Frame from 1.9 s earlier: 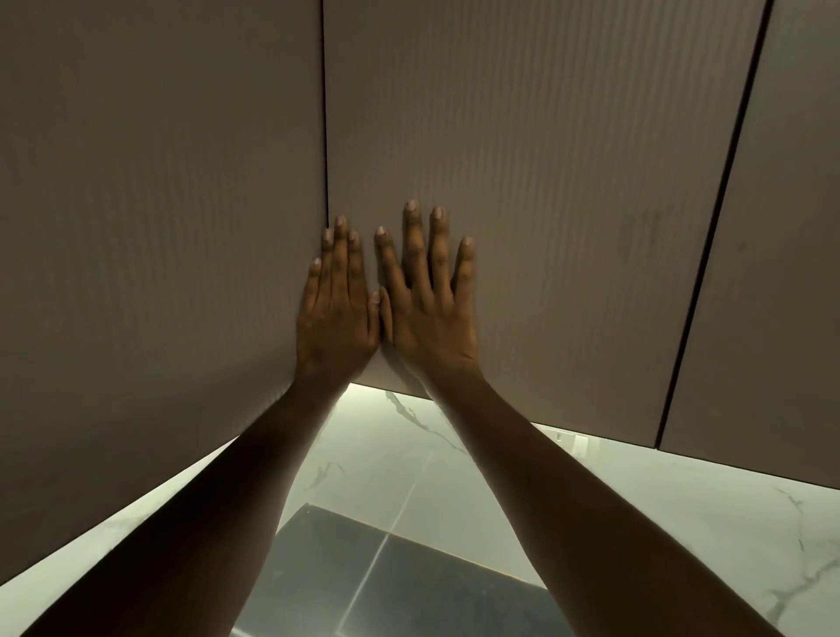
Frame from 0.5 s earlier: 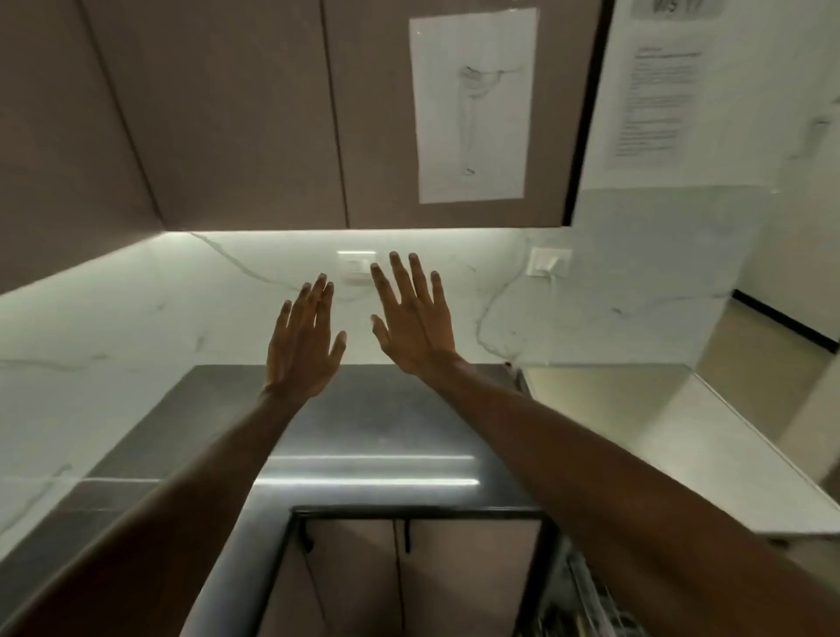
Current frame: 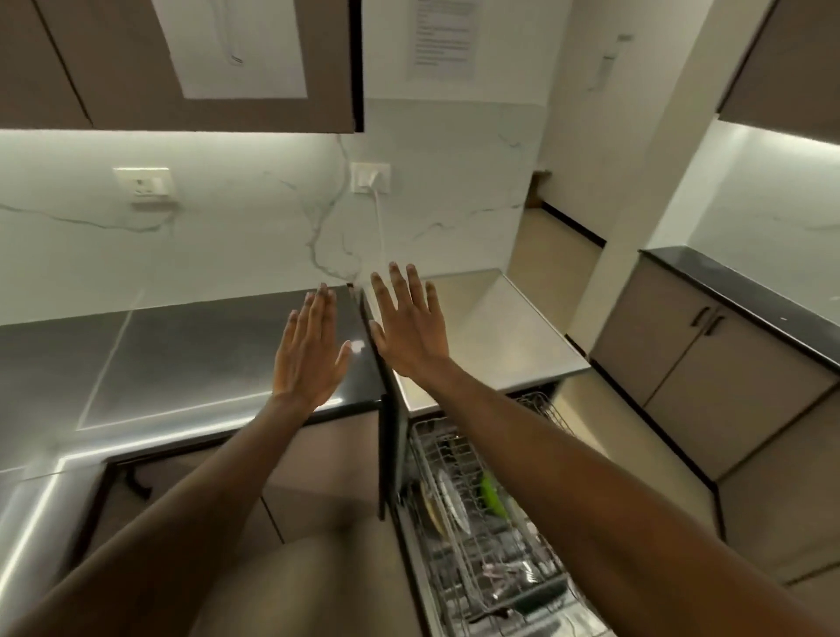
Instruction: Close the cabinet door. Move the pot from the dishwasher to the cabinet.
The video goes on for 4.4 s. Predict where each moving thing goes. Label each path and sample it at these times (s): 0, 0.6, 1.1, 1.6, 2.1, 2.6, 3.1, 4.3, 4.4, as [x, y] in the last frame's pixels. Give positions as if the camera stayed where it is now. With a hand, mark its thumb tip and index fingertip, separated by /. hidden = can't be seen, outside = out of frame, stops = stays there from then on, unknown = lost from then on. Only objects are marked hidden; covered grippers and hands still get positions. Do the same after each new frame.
gray wire upper dishwasher rack: [496, 499] [496, 499] [496, 499] [496, 499] [496, 499] [505, 490] [497, 454] [483, 416] [485, 415]
left hand: [347, 345]/[324, 296] [521, 468]/[496, 424] [569, 526]/[535, 496] [597, 578]/[583, 577] [554, 603]/[562, 602] [507, 575]/[517, 588] [478, 516]/[495, 528] [449, 420]/[455, 423] [450, 421]/[457, 425]
right hand: [373, 320]/[381, 274] [566, 444]/[569, 400] [592, 527]/[589, 488] [619, 574]/[612, 544] [609, 577]/[610, 583] [582, 540]/[581, 556] [560, 477]/[550, 496] [504, 421]/[507, 413] [505, 414]/[505, 409]

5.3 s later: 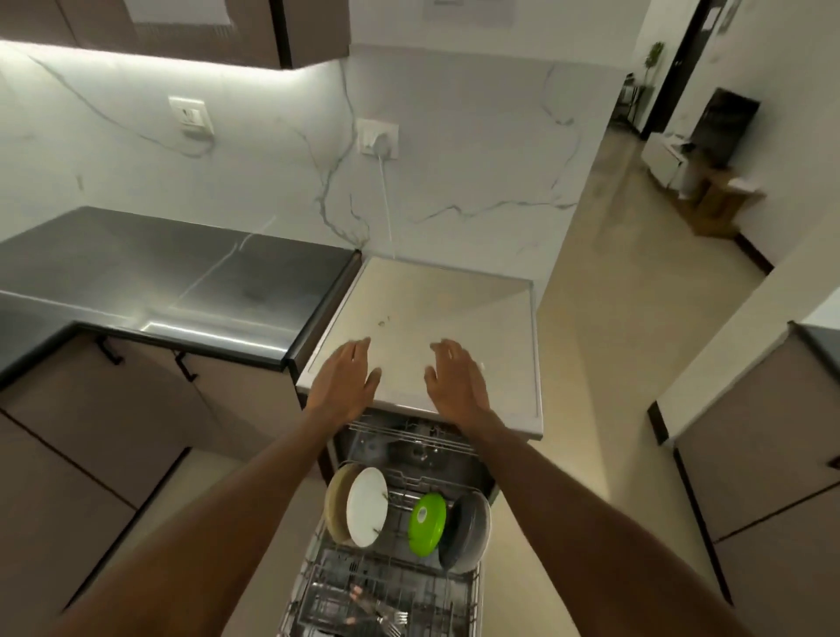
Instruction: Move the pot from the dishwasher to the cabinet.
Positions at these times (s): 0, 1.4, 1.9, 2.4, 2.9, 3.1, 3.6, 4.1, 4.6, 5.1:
right hand: [429, 366]/[432, 346] outside outside outside outside outside outside unknown

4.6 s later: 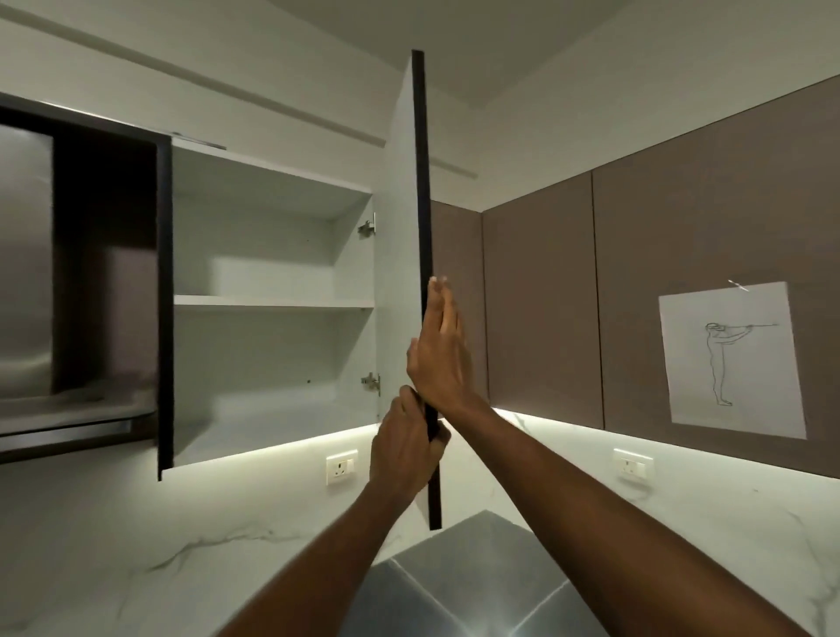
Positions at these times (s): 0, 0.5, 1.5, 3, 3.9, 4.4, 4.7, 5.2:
brown cabinet door with white inside: [407, 296] [452, 306] [462, 299] hidden hidden hidden hidden hidden
left hand: [444, 422]/[423, 402] [509, 372]/[510, 357] [512, 441]/[507, 391] unknown
right hand: [420, 340]/[438, 279] [482, 346]/[490, 303] [510, 386]/[515, 349] unknown

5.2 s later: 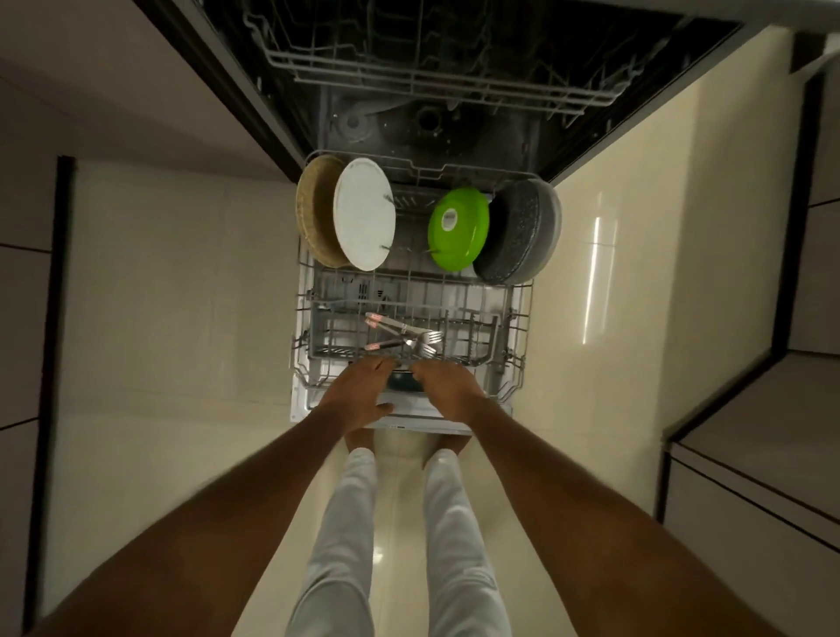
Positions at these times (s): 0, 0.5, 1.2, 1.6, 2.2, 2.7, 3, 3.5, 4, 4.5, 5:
teal frying pan: [404, 380] [433, 327] [366, 310] [344, 295] hidden hidden hidden hidden hidden hidden hidden
left hand: [396, 408]/[398, 361] [433, 354]/[423, 334] [237, 249]/[309, 282] [226, 206]/[263, 274] unknown
right hand: [425, 379]/[414, 370] [431, 329]/[455, 298] [443, 372]/[451, 366] [451, 353]/[473, 351] unknown

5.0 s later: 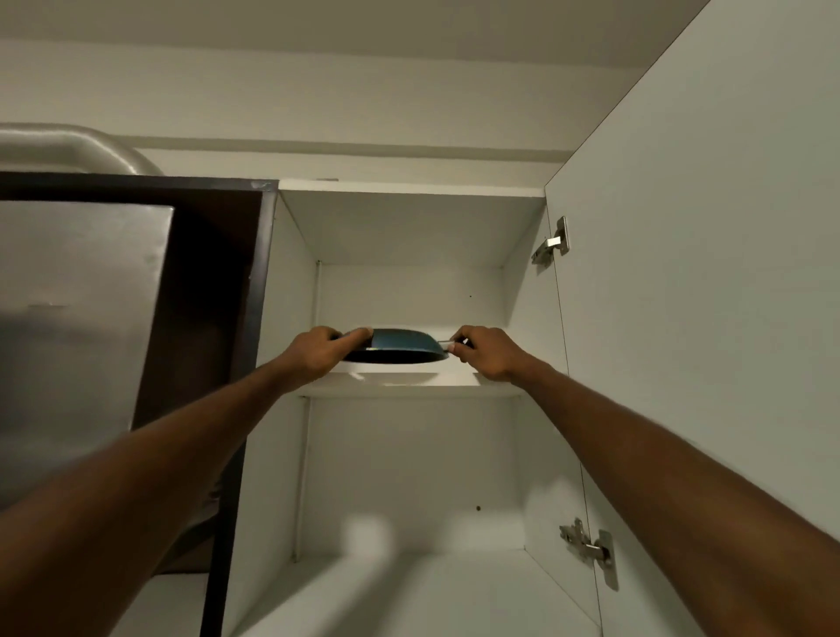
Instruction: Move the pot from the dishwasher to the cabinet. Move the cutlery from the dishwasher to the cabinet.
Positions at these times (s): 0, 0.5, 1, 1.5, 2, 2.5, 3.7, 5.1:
teal frying pan: [394, 345] [395, 361] [406, 363] [405, 362] [405, 361] [397, 362] [397, 362] hidden
left hand: [373, 328]/[352, 358] [381, 340]/[348, 358] [398, 353]/[361, 360] [394, 361]/[364, 361] [393, 360]/[360, 372] [373, 343]/[365, 329] outside unknown
right hand: [447, 344]/[452, 347] [445, 362]/[449, 366] [460, 373]/[466, 375] [452, 364]/[458, 356] [455, 365]/[456, 364] [458, 348]/[466, 328] outside unknown

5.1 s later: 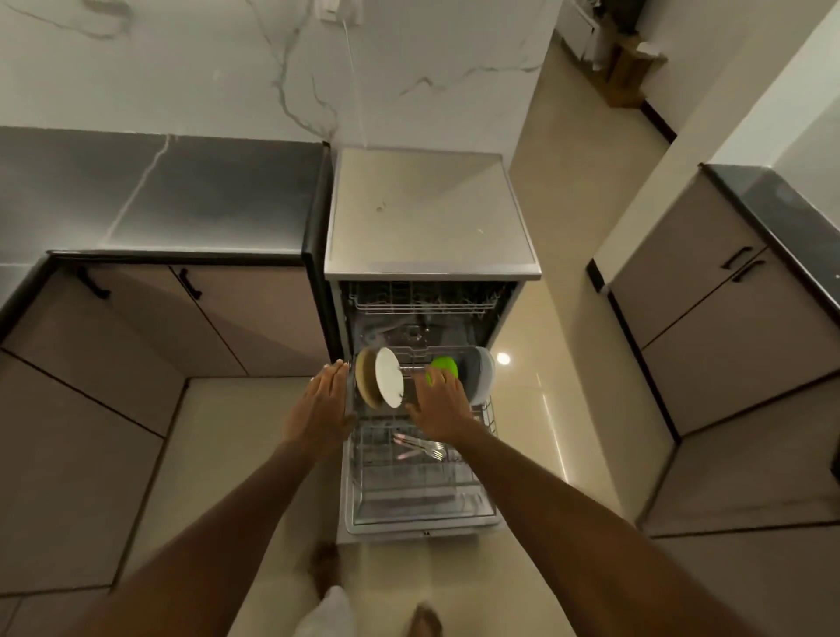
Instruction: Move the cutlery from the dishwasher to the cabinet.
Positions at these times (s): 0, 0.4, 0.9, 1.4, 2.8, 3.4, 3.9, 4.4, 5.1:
bunch of pink-handled forks and knives: [420, 447] [420, 447] [420, 447] [420, 447] [425, 429] [431, 327] [412, 113] outside outside
left hand: [356, 415]/[344, 365] [401, 423]/[399, 380] [413, 436]/[410, 398] [416, 447]/[411, 418] [424, 432]/[416, 428] [422, 334]/[424, 326] [392, 136]/[394, 163] [11, 3]/[83, 72] outside
right hand: [408, 407]/[419, 383] [444, 420]/[451, 397] [450, 437]/[452, 418] [432, 448]/[434, 436] [437, 442]/[436, 436] [429, 336]/[434, 326] [419, 124]/[449, 87] [22, 11]/[50, 73] outside

